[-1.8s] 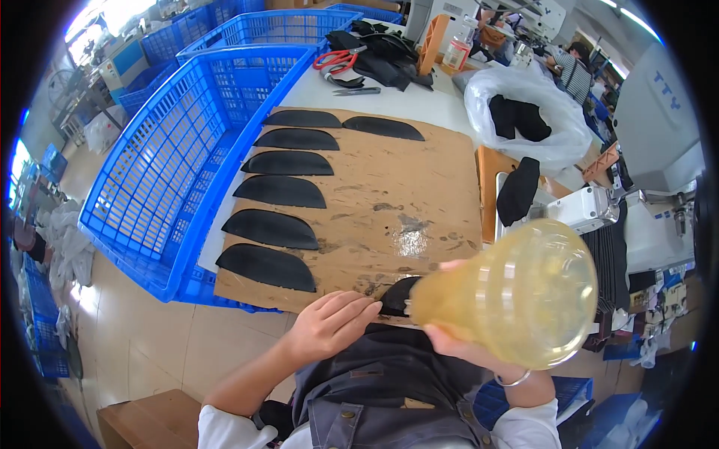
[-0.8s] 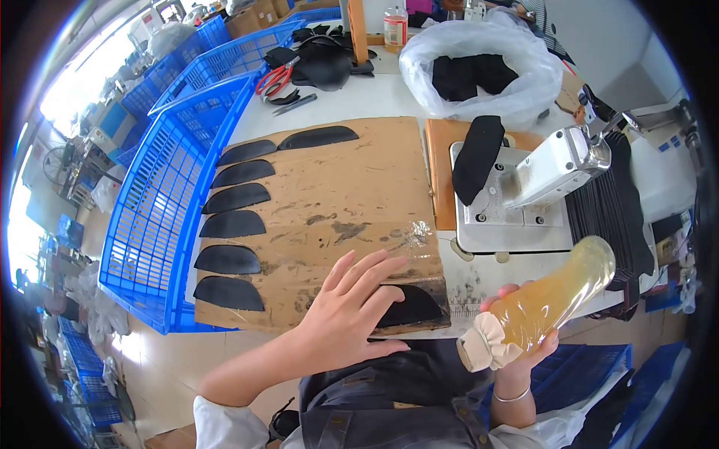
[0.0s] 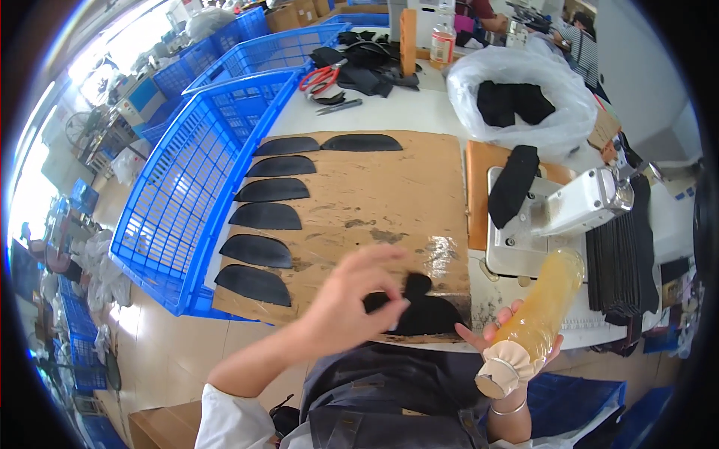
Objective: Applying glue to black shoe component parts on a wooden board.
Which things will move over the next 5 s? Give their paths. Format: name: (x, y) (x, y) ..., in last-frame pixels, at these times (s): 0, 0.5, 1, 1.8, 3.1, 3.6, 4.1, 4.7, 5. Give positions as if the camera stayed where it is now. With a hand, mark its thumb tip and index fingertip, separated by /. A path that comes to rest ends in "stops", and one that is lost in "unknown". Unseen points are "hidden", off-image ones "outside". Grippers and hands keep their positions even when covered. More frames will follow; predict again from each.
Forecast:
plastic bottle of yellow glue: (535, 320) (539, 314) (541, 310) (540, 313) (438, 294) (565, 302) (496, 313) (562, 326) (552, 324)
black curved shoe piece: (402, 292) (357, 176) (356, 170) (359, 165) stops
left hand: (394, 303)/(384, 297) (374, 185)/(372, 170) (372, 196)/(380, 168) (371, 182)/(373, 165) (347, 329)/(352, 317) (349, 328)/(351, 317) (345, 329)/(349, 316) (429, 345)/(444, 287) (424, 347)/(435, 302)
right hand: (567, 337)/(519, 305) (566, 326)/(523, 302) (568, 321)/(524, 297) (570, 322)/(525, 302) (386, 331)/(358, 294) (487, 346)/(516, 292) (432, 344)/(438, 286) (585, 343)/(567, 300) (575, 341)/(546, 301)

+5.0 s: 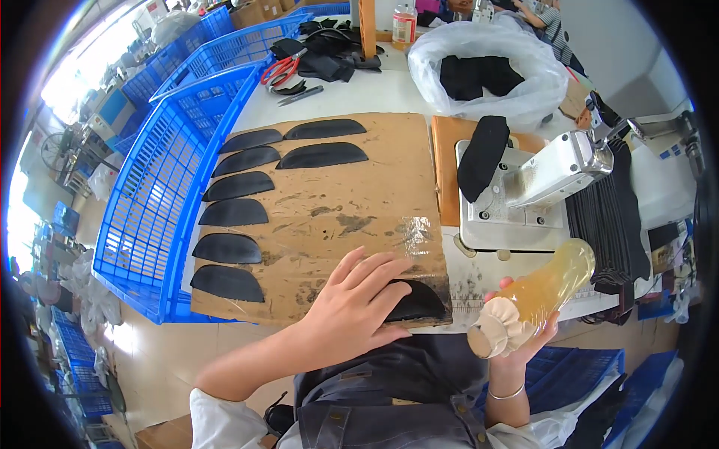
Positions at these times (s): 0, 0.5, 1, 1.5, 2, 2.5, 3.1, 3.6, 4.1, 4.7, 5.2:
plastic bottle of yellow glue: (536, 297) (508, 297) (507, 288) (519, 288) (528, 291) (425, 262) (497, 247) (398, 287) (585, 296) (543, 294) (539, 298)
black curved shoe piece: (413, 301) (397, 296) (288, 172) (335, 200) (322, 186) stops
left hand: (402, 333)/(407, 285) (393, 309)/(377, 288) (283, 185)/(274, 183) (328, 210)/(324, 180) (316, 254)/(306, 217) (318, 322)/(320, 311) (319, 323)/(320, 312) (318, 325)/(320, 313) (362, 329)/(352, 298) (403, 333)/(410, 276) (403, 331)/(409, 281)
right hand: (563, 313)/(527, 274) (546, 312)/(487, 280) (544, 305)/(487, 278) (554, 301)/(500, 278) (557, 313)/(510, 274) (355, 327)/(348, 265) (430, 309)/(433, 268) (340, 338)/(328, 269) (561, 315)/(566, 262) (567, 318)/(535, 272) (565, 319)/(528, 274)

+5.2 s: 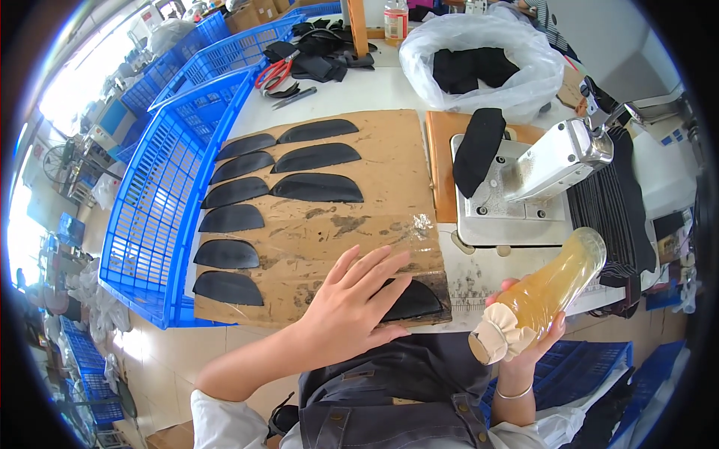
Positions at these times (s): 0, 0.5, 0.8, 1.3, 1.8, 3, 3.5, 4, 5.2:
plastic bottle of yellow glue: (541, 295) (536, 297) (534, 297) (507, 293) (510, 289) (511, 286) (508, 288) (518, 285) (463, 257)
black curved shoe piece: (411, 300) (411, 300) (410, 299) (401, 297) (415, 295) (332, 229) (321, 217) (306, 222) (306, 222)
left hand: (402, 331)/(406, 280) (400, 329)/(405, 279) (403, 330)/(400, 289) (399, 316)/(388, 273) (403, 320)/(398, 279) (319, 248)/(314, 245) (316, 236)/(306, 232) (315, 278)/(297, 276) (327, 322)/(329, 310)
right hand: (569, 317)/(530, 270) (570, 311)/(523, 276) (569, 308)/(520, 277) (546, 300)/(487, 273) (546, 296)/(488, 272) (545, 292)/(492, 268) (545, 292)/(490, 269) (556, 293)/(499, 265) (399, 309)/(387, 257)

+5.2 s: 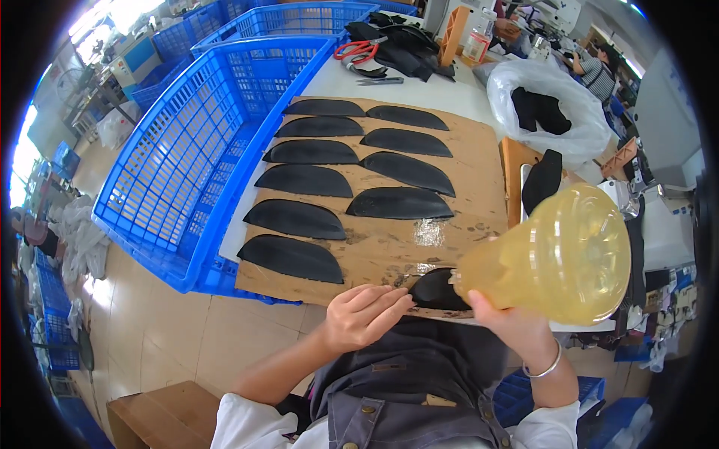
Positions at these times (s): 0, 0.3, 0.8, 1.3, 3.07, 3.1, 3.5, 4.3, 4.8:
plastic bottle of yellow glue: (548, 260) (595, 291) (566, 277) (579, 303) (549, 298) (550, 298) (548, 297) (503, 251) (582, 276)
black curved shoe piece: (438, 290) (438, 290) (438, 290) (438, 290) (397, 242) (396, 242) stops
left hand: (394, 308)/(407, 296) (396, 308)/(407, 297) (388, 308)/(399, 297) (472, 317)/(485, 261) (402, 263)/(407, 256) (403, 265)/(410, 257) (408, 268)/(409, 263) (390, 312)/(402, 299) (390, 308)/(402, 296)
right hand: (478, 301)/(490, 251) (529, 320)/(557, 271) (506, 308)/(523, 266) (596, 321)/(582, 282) (572, 316)/(529, 284) (573, 317)/(530, 285) (573, 316)/(533, 283) (423, 318)/(434, 262) (517, 306)/(532, 271)

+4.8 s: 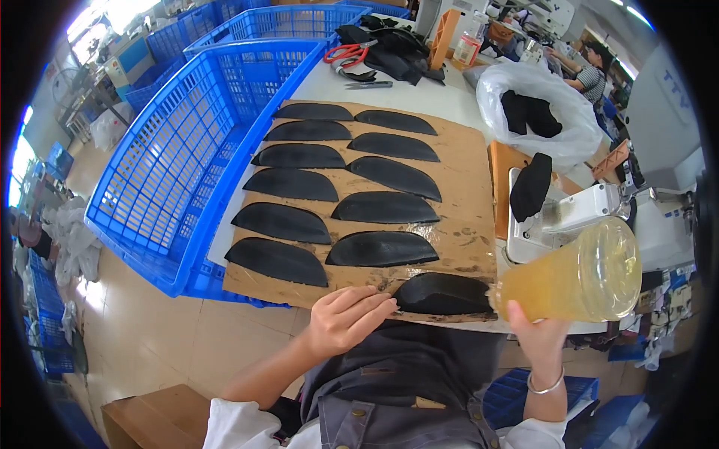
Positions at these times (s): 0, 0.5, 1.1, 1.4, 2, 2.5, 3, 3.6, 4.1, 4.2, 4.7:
plastic bottle of yellow glue: (573, 280) (484, 287) (587, 308) (568, 307) (547, 311) (541, 304) (544, 305) (548, 305) (548, 305) (549, 307) (556, 276)
black curved shoe piece: (444, 294) (444, 294) (444, 294) (474, 296) (476, 292) (452, 84) (453, 154) (457, 144) (468, 152) (462, 150) (462, 150)
left hand: (380, 311)/(392, 300) (381, 315)/(390, 302) (451, 325)/(462, 297) (466, 313)/(473, 287) (463, 304)/(467, 299) (444, 98)/(442, 94) (470, 161)/(470, 154) (471, 162)/(467, 151) (469, 151)/(463, 149) (471, 160)/(460, 158) (379, 313)/(393, 296)
right hand: (507, 310)/(523, 275) (427, 326)/(430, 276) (590, 321)/(582, 288) (575, 322)/(553, 288) (572, 329)/(533, 296) (563, 319)/(528, 292) (565, 318)/(530, 293) (569, 316)/(537, 292) (570, 315)/(537, 292) (572, 320)/(540, 292) (514, 315)/(526, 256)

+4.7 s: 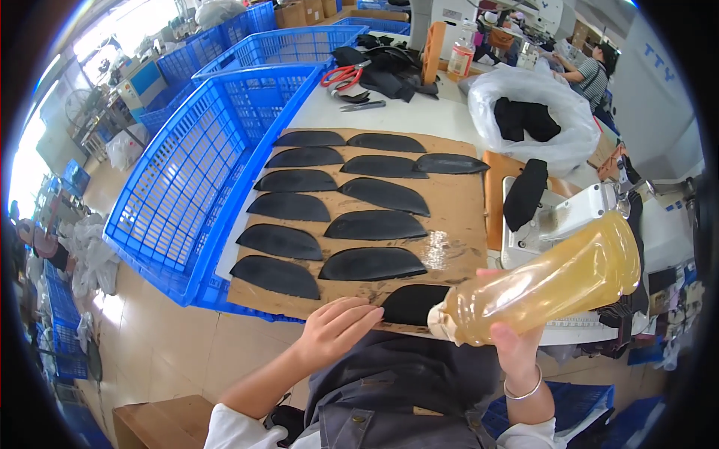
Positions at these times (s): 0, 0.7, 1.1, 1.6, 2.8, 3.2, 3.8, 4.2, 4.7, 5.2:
plastic bottle of yellow glue: (539, 286) (515, 270) (564, 304) (563, 293) (550, 319) (531, 312) (541, 314) (541, 315) (559, 305) (472, 270)
black curved shoe piece: (413, 304) (413, 304) (413, 304) (413, 304) (452, 311) (428, 169) (461, 200) (461, 195) (449, 194) (449, 194)
left hand: (368, 325)/(379, 310) (371, 326)/(381, 313) (369, 325)/(378, 314) (372, 323)/(375, 314) (437, 321)/(439, 317) (425, 194)/(422, 195) (450, 207)/(451, 204) (457, 208)/(451, 200) (399, 300)/(402, 286) (368, 327)/(378, 314)
right hand: (492, 328)/(509, 267) (441, 310)/(449, 272) (483, 328)/(516, 280) (499, 327)/(523, 284) (578, 336)/(543, 299) (556, 330)/(514, 297) (567, 320)/(526, 303) (568, 324)/(529, 298) (559, 328)/(534, 284) (399, 331)/(406, 283)

